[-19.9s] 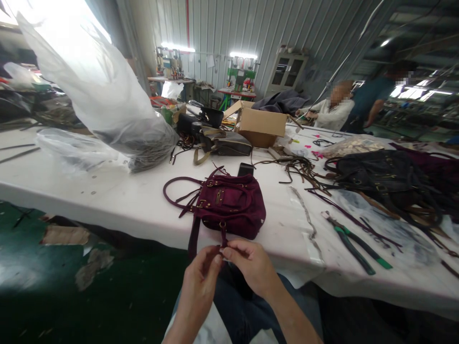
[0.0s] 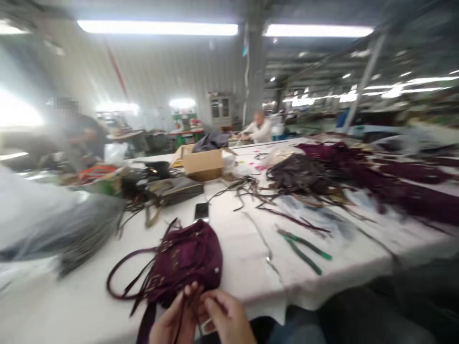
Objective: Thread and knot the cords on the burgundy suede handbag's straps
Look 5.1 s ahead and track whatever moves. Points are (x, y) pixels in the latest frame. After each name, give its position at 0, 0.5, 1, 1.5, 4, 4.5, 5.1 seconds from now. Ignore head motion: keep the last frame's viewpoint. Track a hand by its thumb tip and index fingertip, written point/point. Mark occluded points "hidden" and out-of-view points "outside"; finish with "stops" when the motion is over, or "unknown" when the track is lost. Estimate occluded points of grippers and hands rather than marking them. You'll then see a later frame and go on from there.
thin burgundy cord: (190, 308) (181, 326) (178, 331) (180, 319) hidden hidden (172, 318)
left hand: (188, 286)/(195, 285) (183, 298)/(188, 293) (176, 308)/(183, 301) (181, 311)/(183, 304) unknown
right hand: (202, 298)/(196, 303) (189, 317)/(188, 315) (186, 328)/(186, 326) (193, 320)/(186, 321) unknown

